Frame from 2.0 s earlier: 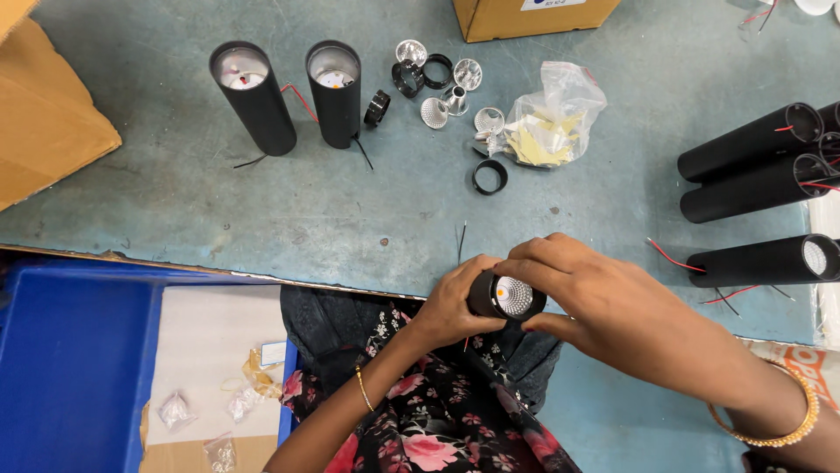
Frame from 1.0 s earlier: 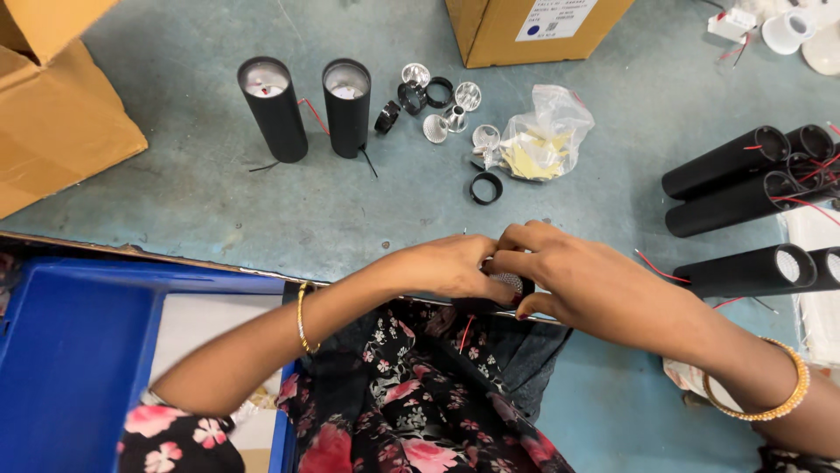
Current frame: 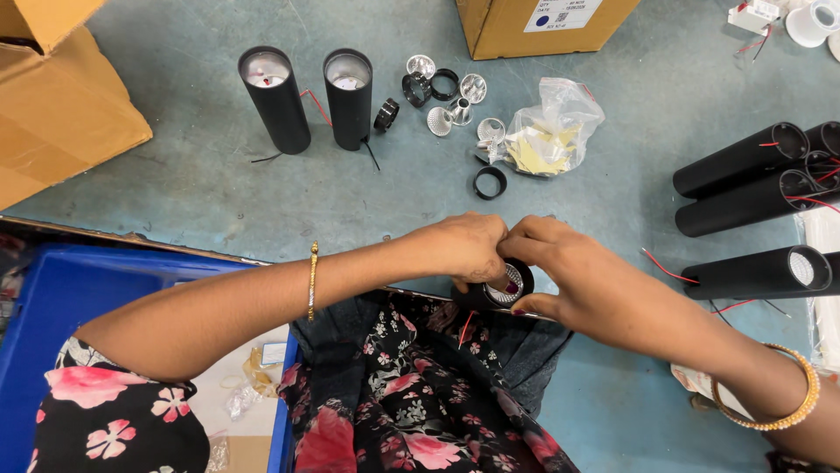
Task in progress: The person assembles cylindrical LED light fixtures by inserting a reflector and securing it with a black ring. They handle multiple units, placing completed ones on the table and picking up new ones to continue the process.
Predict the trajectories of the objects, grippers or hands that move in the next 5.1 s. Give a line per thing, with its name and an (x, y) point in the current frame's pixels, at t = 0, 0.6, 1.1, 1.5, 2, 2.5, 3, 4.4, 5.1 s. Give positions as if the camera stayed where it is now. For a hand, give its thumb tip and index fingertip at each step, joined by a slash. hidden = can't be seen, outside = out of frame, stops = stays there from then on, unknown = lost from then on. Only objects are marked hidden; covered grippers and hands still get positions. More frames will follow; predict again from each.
left hand: (503, 289)/(489, 267) (500, 289)/(487, 270) (505, 292)/(486, 271) (498, 297)/(489, 272) (497, 293)/(480, 268) (493, 291)/(484, 266) (488, 294)/(472, 274) (499, 297)/(496, 270) (502, 300)/(500, 270)
right hand: (519, 318)/(493, 258) (522, 319)/(494, 264) (518, 320)/(497, 264) (509, 323)/(501, 282) (490, 319)/(486, 265) (495, 319)/(487, 264) (493, 318)/(492, 265) (511, 327)/(503, 267) (510, 326)/(508, 272)

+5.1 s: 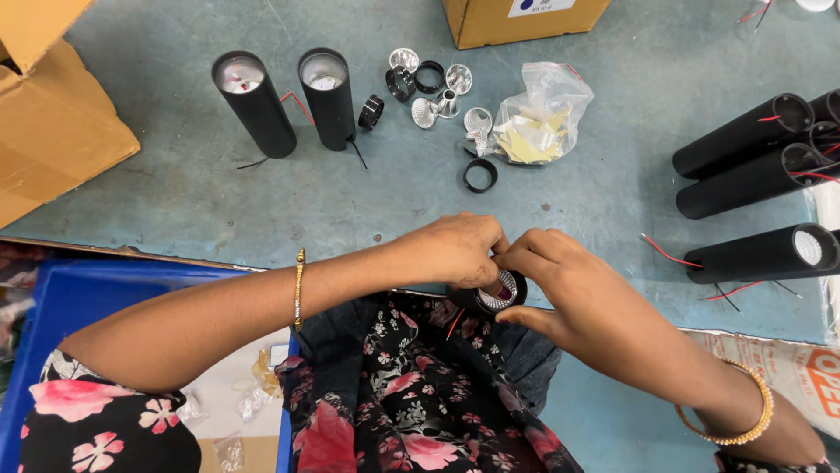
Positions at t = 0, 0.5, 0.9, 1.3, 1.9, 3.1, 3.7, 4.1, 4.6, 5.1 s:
black cylindrical lamp housing: (483, 294) (489, 307) (485, 313) (484, 310) (479, 299) (485, 299) (479, 288) (490, 280) (483, 300) (483, 311)
black retaining ring: (500, 289) (502, 295) (495, 300) (495, 299) (494, 292) (501, 298) (500, 286) (501, 275) (493, 302) (496, 321)
silver faceted reflector: (497, 290) (496, 303) (491, 310) (490, 306) (489, 295) (498, 300) (498, 287) (500, 276) (491, 304) (493, 321)
left hand: (497, 295)/(495, 264) (489, 300)/(494, 268) (484, 300)/(494, 279) (486, 303)/(491, 281) (487, 299)/(495, 269) (484, 289)/(508, 268) (497, 326)/(498, 260) (513, 305)/(485, 253) (510, 324)/(489, 266) (485, 323)/(492, 281)
right hand: (501, 322)/(497, 267) (509, 335)/(501, 279) (500, 342)/(503, 294) (500, 341)/(500, 291) (489, 332)/(497, 265) (498, 329)/(495, 270) (503, 305)/(508, 255) (485, 305)/(511, 242) (516, 310)/(507, 273) (515, 332)/(495, 294)

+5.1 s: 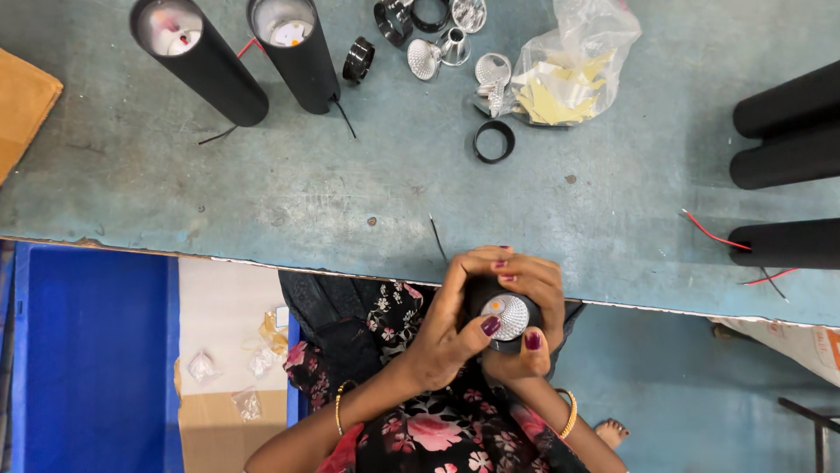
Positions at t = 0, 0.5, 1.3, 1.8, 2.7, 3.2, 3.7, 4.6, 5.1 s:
black cylindrical lamp housing: (493, 305) (493, 300) (496, 288) (496, 293) (495, 290) (498, 284) (505, 284) (512, 279) (512, 280)
black retaining ring: (508, 317) (508, 308) (517, 306) (543, 299) (523, 309) (523, 300) (529, 292) stops
silver faceted reflector: (505, 317) (507, 307) (514, 289) (509, 296) (516, 294) (521, 287) (529, 285) (538, 282) (531, 284)
left hand: (496, 324)/(504, 268) (499, 310)/(501, 268) (502, 326)/(520, 258) (496, 330)/(544, 261) (495, 328)/(530, 270) (501, 326)/(538, 269) (506, 324)/(547, 267) (514, 320)/(552, 266) (507, 319)/(534, 276)
right hand: (530, 332)/(508, 283) (534, 319)/(511, 271) (521, 351)/(507, 280) (545, 346)/(526, 269) (522, 354)/(515, 278) (527, 342)/(516, 263) (533, 335)/(526, 265) (539, 331)/(533, 263) (525, 304)/(517, 243)

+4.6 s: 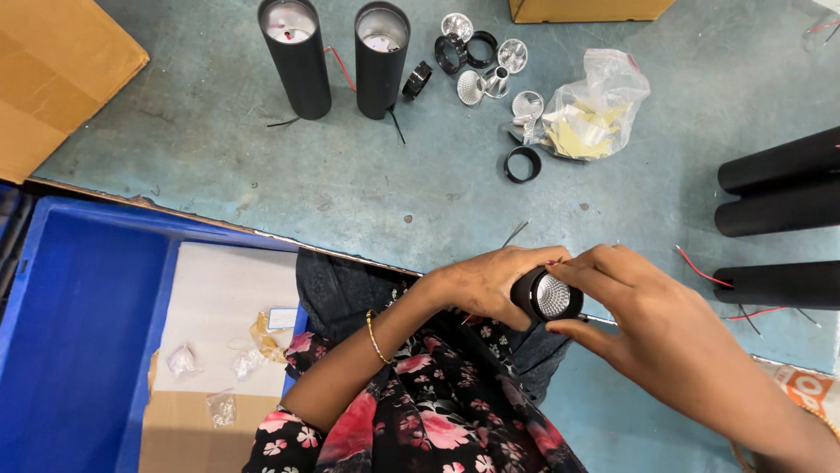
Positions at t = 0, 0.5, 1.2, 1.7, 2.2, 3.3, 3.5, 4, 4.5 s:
black cylindrical lamp housing: (528, 290) (526, 293) (528, 289) (524, 283) (514, 290) (514, 291) (514, 292) (515, 295) (514, 273)
silver faceted reflector: (551, 294) (547, 294) (545, 296) (545, 289) (539, 290) (541, 293) (540, 293) (543, 297) (541, 276)
left hand: (527, 328)/(564, 282) (518, 328)/(545, 292) (521, 296)/(544, 278) (529, 303)/(548, 250) (525, 327)/(542, 272) (528, 329)/(545, 273) (529, 330)/(547, 274) (535, 335)/(552, 277) (534, 304)/(538, 252)
right hand: (556, 332)/(555, 272) (545, 307)/(540, 254) (539, 312)/(520, 261) (546, 305)/(532, 243) (552, 330)/(529, 262) (547, 329)/(531, 260) (550, 332)/(534, 263) (549, 335)/(536, 266) (550, 317)/(542, 252)

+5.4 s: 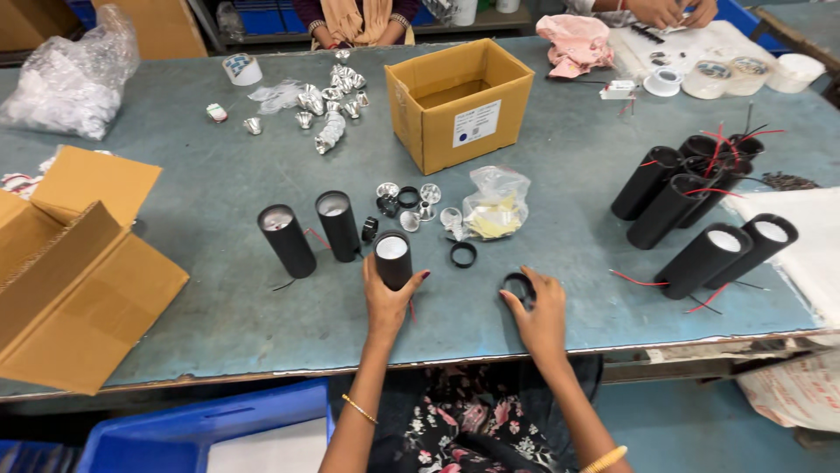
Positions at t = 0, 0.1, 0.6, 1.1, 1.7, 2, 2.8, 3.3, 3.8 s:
left hand: (437, 258)/(386, 229) (436, 261)/(377, 226) (392, 317)/(374, 305) (394, 325)/(391, 316) (396, 324)/(399, 318) (394, 323)/(399, 319) (400, 316)/(403, 314) (395, 320)/(404, 319) (443, 352)/(447, 333)
right hand: (494, 283)/(518, 252) (493, 274)/(519, 245) (508, 292)/(505, 290) (445, 360)/(447, 357) (436, 372)/(441, 370) (440, 357)/(444, 354) (445, 371)/(449, 369) (463, 421)/(449, 408) (544, 328)/(551, 345)

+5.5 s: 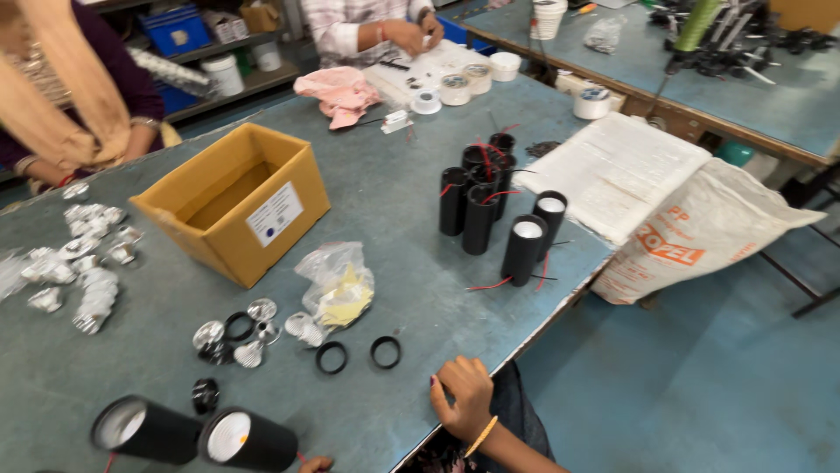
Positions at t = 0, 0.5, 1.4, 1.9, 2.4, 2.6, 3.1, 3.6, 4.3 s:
black cylindrical lamp housing: (249, 440) (249, 440) (249, 440) (265, 410) (343, 440) (350, 463) (216, 386) (216, 375) (220, 377)
silver faceted reflector: (228, 436) (228, 436) (228, 436) (253, 388) (359, 348) (393, 335) (464, 308) (455, 314) (476, 304)
right hand: (432, 380)/(444, 389) (427, 387)/(438, 394) (472, 322)/(469, 317) (452, 326)/(451, 321) (382, 363)/(347, 385) (379, 380)/(350, 393) (452, 306)/(447, 293) (444, 320)/(439, 308) (450, 298)/(444, 288)

